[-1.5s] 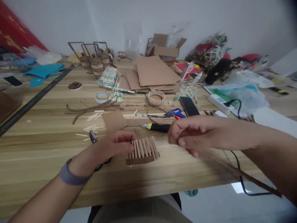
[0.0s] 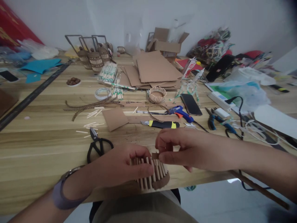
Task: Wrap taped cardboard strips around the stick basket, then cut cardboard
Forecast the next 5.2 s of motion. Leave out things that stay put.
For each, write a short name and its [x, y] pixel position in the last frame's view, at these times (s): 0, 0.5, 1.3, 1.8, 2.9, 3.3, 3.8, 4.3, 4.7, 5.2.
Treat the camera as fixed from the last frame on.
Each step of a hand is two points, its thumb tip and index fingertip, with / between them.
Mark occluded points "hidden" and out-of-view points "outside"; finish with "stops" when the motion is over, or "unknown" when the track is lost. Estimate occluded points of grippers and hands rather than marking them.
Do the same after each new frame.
round stick basket with cardboard base: [152, 173] [153, 174] [151, 175] [144, 148] [140, 144] stops
taped cardboard strip: [227, 172] [163, 163] [162, 165] [221, 187] [174, 176] [175, 177] [175, 173] [172, 175] [175, 170] [175, 170]
left hand: [158, 170]/[149, 173] [162, 176]/[152, 177] [160, 168]/[150, 178] [154, 155]/[153, 165] [134, 153]/[139, 153] [140, 152]/[144, 154] [140, 153]/[140, 158] [145, 150]/[149, 151] [142, 149]/[145, 158] [140, 149]/[141, 154]
right hand: [158, 163]/[166, 159] [156, 163]/[164, 164] [158, 163]/[163, 166] [163, 152]/[156, 152] [152, 147]/[152, 152] [152, 149]/[148, 149] [155, 145]/[152, 148] [152, 146]/[151, 149] [160, 144]/[154, 143] [153, 143]/[153, 147]

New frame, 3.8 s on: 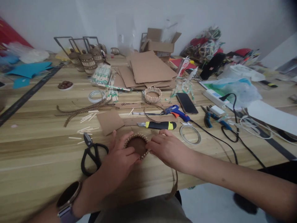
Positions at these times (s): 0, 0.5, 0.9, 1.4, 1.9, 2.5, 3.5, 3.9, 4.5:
round stick basket with cardboard base: [137, 147] [138, 144] [139, 145] [137, 144] [138, 146] [138, 146] [139, 142] stops
taped cardboard strip: [174, 175] [171, 177] [174, 172] [174, 172] [164, 173] [154, 147] [153, 149] [150, 142] [150, 138]
left hand: [137, 156]/[138, 161] [142, 153]/[146, 153] [139, 153]/[142, 161] [137, 152]/[139, 158] [142, 154]/[144, 159] [140, 156]/[142, 163] [140, 152]/[140, 159] [140, 153]/[140, 159] [143, 151]/[145, 155]
right hand: [152, 147]/[149, 151] [149, 149]/[149, 151] [157, 146]/[151, 145] [150, 145]/[151, 150] [155, 153]/[150, 149] [153, 144]/[150, 147] [161, 146]/[155, 147] [155, 139]/[150, 142] [157, 147]/[153, 144]

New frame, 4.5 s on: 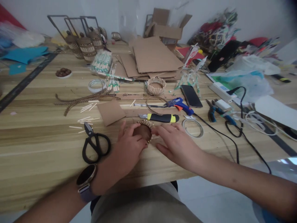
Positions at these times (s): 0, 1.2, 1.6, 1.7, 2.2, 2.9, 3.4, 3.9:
taped cardboard strip: [152, 130] [144, 137] [149, 134] [151, 133] [150, 133] [151, 129] [151, 133] [151, 133]
left hand: [144, 142]/[146, 147] [133, 135]/[134, 138] [145, 136]/[143, 140] [144, 136]/[142, 142] [146, 142]/[141, 142] [150, 138]/[147, 131] [144, 138]/[146, 138] [147, 139]/[148, 136]
right hand: [159, 139]/[154, 136] [157, 130]/[154, 134] [157, 131]/[152, 134] [158, 134]/[155, 131] [163, 129]/[161, 128] [154, 121]/[147, 122] [156, 129]/[150, 132] [155, 134]/[147, 129]

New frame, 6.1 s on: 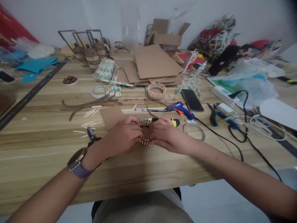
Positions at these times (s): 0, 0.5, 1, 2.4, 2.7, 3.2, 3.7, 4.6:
round stick basket with cardboard base: [146, 133] [148, 141] [144, 134] [142, 137] stops
taped cardboard strip: [146, 140] [145, 136] [144, 131] hidden hidden hidden hidden hidden
taped cardboard strip: hidden hidden hidden hidden hidden [157, 127] [146, 135] [159, 155]
left hand: [140, 138]/[144, 136] [151, 153]/[139, 122] [147, 147]/[134, 119] [104, 96]/[101, 98] [103, 85]/[102, 86] [146, 129]/[147, 129] [113, 137]/[122, 134] [111, 166]/[124, 162]
right hand: [150, 141]/[151, 143] [149, 135]/[151, 138] [150, 146]/[149, 119] [154, 137]/[150, 128] [157, 136]/[152, 130] [157, 137]/[156, 119] [179, 134]/[170, 132] [189, 145]/[181, 145]

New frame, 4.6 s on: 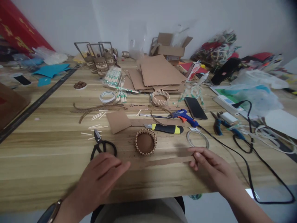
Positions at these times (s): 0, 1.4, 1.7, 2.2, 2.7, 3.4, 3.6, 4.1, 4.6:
round stick basket with cardboard base: [146, 142] [146, 142] [146, 142] [146, 142] [134, 124] [128, 115] stops
taped cardboard strip: [162, 161] [157, 152] [156, 152] [189, 167] [191, 164] [182, 184] [183, 186] [183, 185] [185, 192]
left hand: [117, 168]/[130, 165] [137, 156]/[145, 147] [137, 153]/[143, 154] [139, 153]/[145, 148] [134, 135]/[132, 137] [152, 148]/[149, 158] [154, 153]/[148, 161] [151, 153]/[151, 159] [146, 151]/[147, 158]
right hand: [193, 153]/[185, 152] [159, 152]/[158, 156] [157, 151]/[157, 155] [156, 152]/[156, 156] [156, 153]/[156, 157] [155, 149]/[154, 154] [156, 151]/[153, 154] [156, 152]/[153, 153] [155, 148]/[154, 152]

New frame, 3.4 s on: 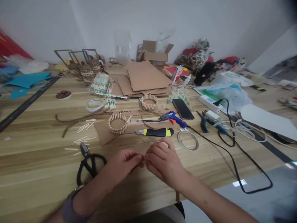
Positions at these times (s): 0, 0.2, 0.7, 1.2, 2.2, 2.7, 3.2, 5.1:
taped cardboard strip: [176, 191] [177, 193] [177, 192] [181, 198] [167, 187] [161, 186] [158, 140] [169, 154]
left hand: [144, 156]/[142, 167] [146, 161]/[141, 170] [144, 161]/[144, 168] [139, 159]/[141, 166] [138, 160]/[142, 167] [138, 159]/[142, 163] [134, 151]/[130, 162] [126, 154]/[130, 165]
right hand: [147, 157]/[146, 162] [147, 159]/[145, 162] [148, 160]/[145, 161] [147, 155]/[147, 159] [148, 159]/[146, 159] [144, 159]/[143, 160] [193, 133]/[189, 135] unknown

